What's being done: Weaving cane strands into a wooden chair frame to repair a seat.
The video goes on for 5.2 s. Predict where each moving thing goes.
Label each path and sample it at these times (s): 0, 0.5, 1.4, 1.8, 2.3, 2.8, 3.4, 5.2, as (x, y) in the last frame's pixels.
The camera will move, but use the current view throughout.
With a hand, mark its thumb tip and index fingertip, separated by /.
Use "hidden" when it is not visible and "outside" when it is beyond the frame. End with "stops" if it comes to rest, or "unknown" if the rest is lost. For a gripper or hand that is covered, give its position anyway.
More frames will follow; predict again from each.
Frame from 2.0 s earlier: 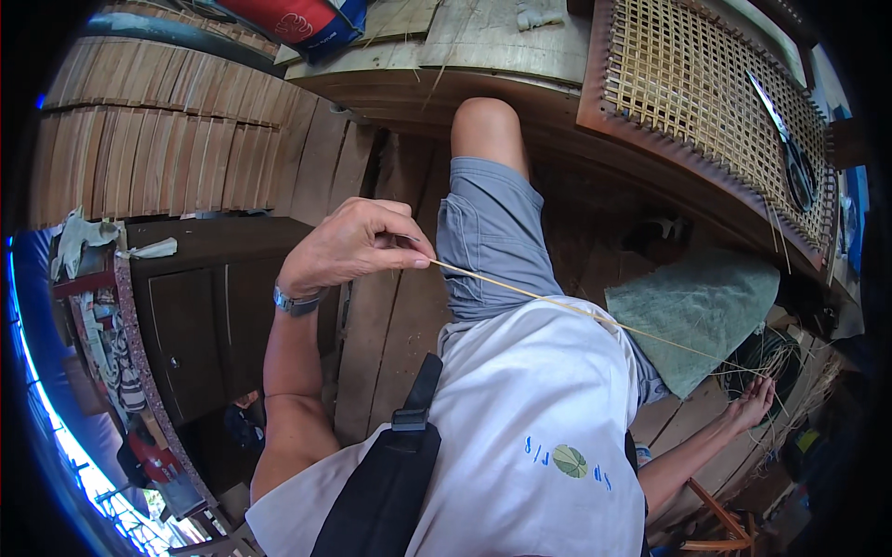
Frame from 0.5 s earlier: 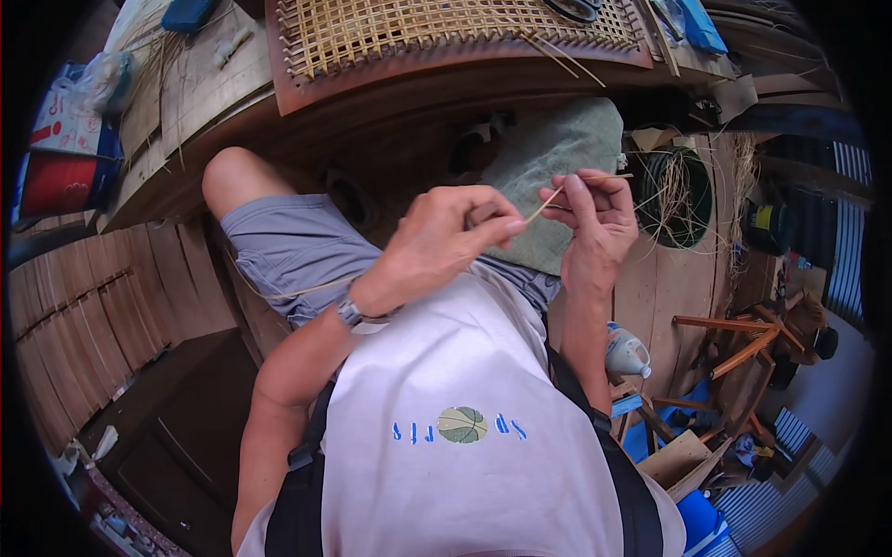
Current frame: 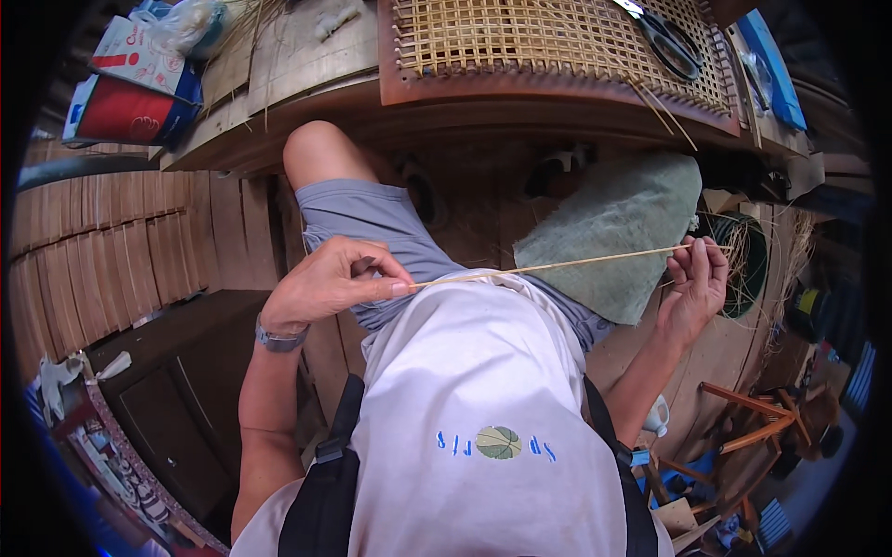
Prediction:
long thin cane strand: (544, 266) (529, 270) (583, 277) (577, 264) (573, 261) (454, 278) (441, 252) (579, 139)
left hand: (409, 289)/(411, 287) (388, 297)/(390, 291) (504, 311)/(510, 311) (458, 284)/(455, 286) (336, 247)/(330, 249) (392, 274)/(387, 267) (267, 265)/(261, 267) (255, 228)/(255, 212)
right hand: (703, 245)/(706, 238) (702, 242)/(703, 235) (677, 236)/(679, 230) (700, 244)/(701, 239) (787, 291)/(789, 293) (525, 282)/(521, 275) (688, 253)/(686, 254) (721, 248)/(720, 243)

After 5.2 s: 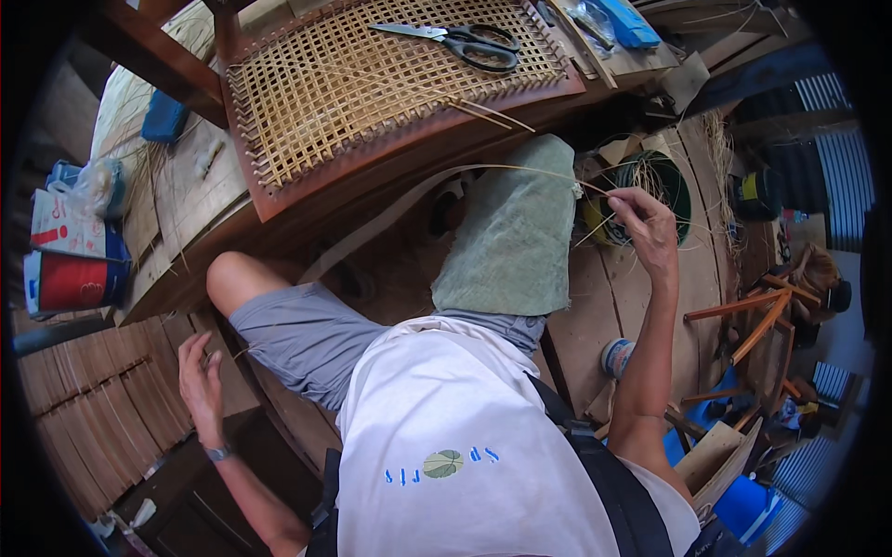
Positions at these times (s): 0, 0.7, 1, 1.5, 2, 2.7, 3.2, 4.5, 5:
long thin cane strand: (446, 173) (511, 242) (570, 221) (523, 196) (543, 187) (561, 162) (557, 179) (458, 243) (403, 221)
wooden-handled knife: hidden hidden hidden hidden hidden hidden (562, 203) (554, 199) (570, 248)
left hand: (212, 352)/(208, 339) (414, 302)/(419, 305) (412, 298)/(419, 310) (493, 224)/(489, 231) (513, 209)/(502, 216) (520, 178)/(506, 182) (532, 193)/(522, 189) (327, 325)/(326, 325) (274, 369)/(272, 363)
right hand: (618, 202)/(616, 198) (643, 199)/(641, 190) (736, 155)/(737, 152) (584, 67)/(582, 56) (598, 25)/(597, 19) (627, 40)/(637, 41) (568, 221)/(561, 220) (555, 225)/(557, 190) (536, 252)/(525, 265)

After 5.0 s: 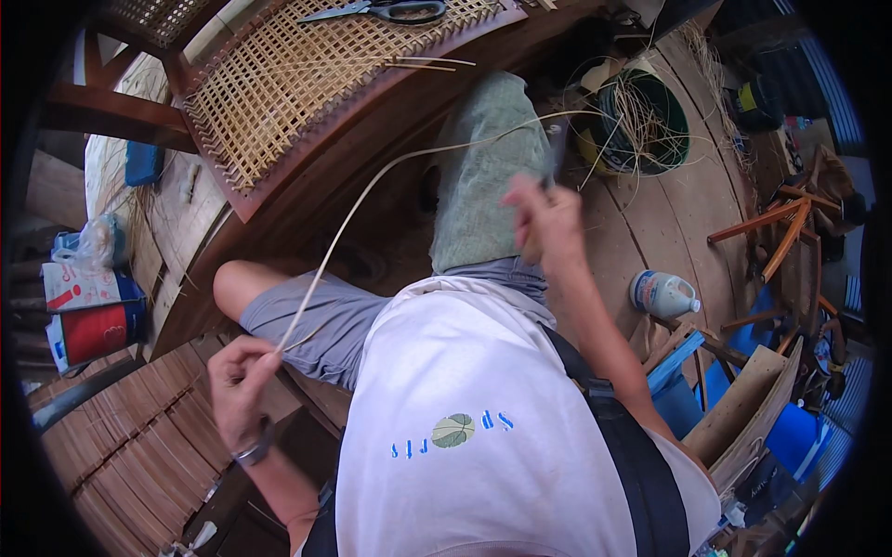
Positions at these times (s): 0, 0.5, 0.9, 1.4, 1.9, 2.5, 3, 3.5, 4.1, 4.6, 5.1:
long thin cane strand: (369, 188) (376, 231) (418, 206) (459, 185) (485, 174) (463, 181) (415, 217) (469, 155) (511, 184) (483, 179) (498, 135)
wooden-handled knife: (549, 174) (509, 164) (605, 118) (636, 106) outside hidden hidden hidden outside stops
small white wad: (190, 181) (190, 181) (190, 181) (190, 181) (190, 181) (190, 181) (192, 185) (473, 189) (552, 157) (716, 160) (524, 180)
left hand: (276, 358)/(276, 354) (270, 350)/(269, 349) (242, 362)/(243, 366) (274, 341)/(272, 343) (415, 248)/(417, 254) (421, 222)/(421, 226) (402, 231)/(408, 236) (442, 198)/(446, 200) (449, 225)/(444, 238) (280, 252)/(276, 256) (461, 191)/(463, 189)
right hand: (513, 186)/(508, 203) (482, 140)/(472, 144) (583, 95)/(583, 94) (621, 88)/(623, 92) outside (297, 43)/(283, 33) (193, 189)/(193, 175) (472, 186)/(458, 172) (547, 162)/(549, 160) (717, 158)/(714, 164) (535, 185)/(523, 163)

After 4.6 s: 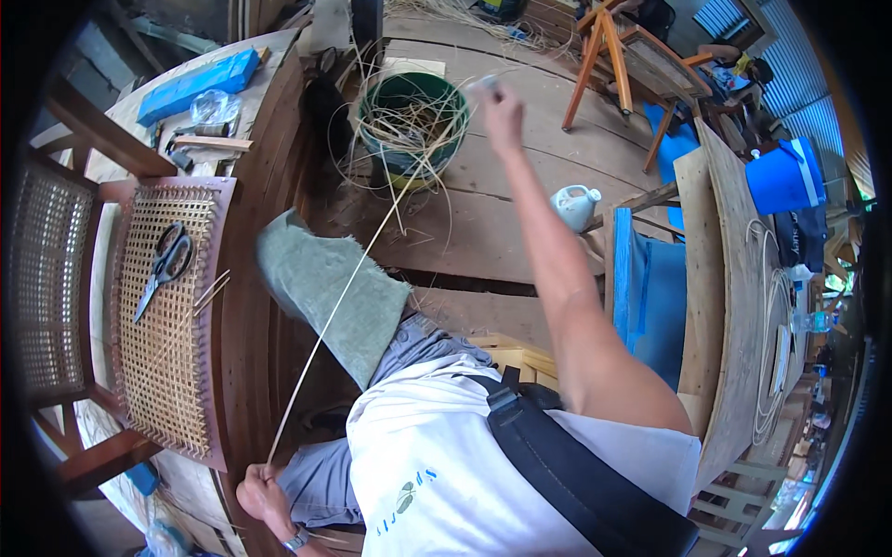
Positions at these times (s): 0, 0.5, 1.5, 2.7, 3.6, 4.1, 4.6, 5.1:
long thin cane strand: (341, 295) (286, 298) (284, 368) outside (210, 501) (242, 415) (269, 382) (263, 411)
small white wad: (484, 88) (324, 314) (292, 249) (196, 470) (183, 472) stops
flat gray file: hidden hidden hidden hidden (278, 441) (258, 395) (308, 216) (306, 214)
left hand: (268, 465)/(269, 470) (300, 359)/(303, 353) outside outside (234, 502)/(232, 491) (279, 464)/(288, 458) (275, 507)/(286, 506) (267, 537)/(279, 543)
right hand: (479, 88)/(484, 93) (331, 312)/(317, 298) (292, 264)/(298, 251) (194, 477)/(184, 469) (299, 442)/(298, 439) (263, 432)/(261, 424) (273, 269)/(271, 265) (285, 256)/(286, 248)

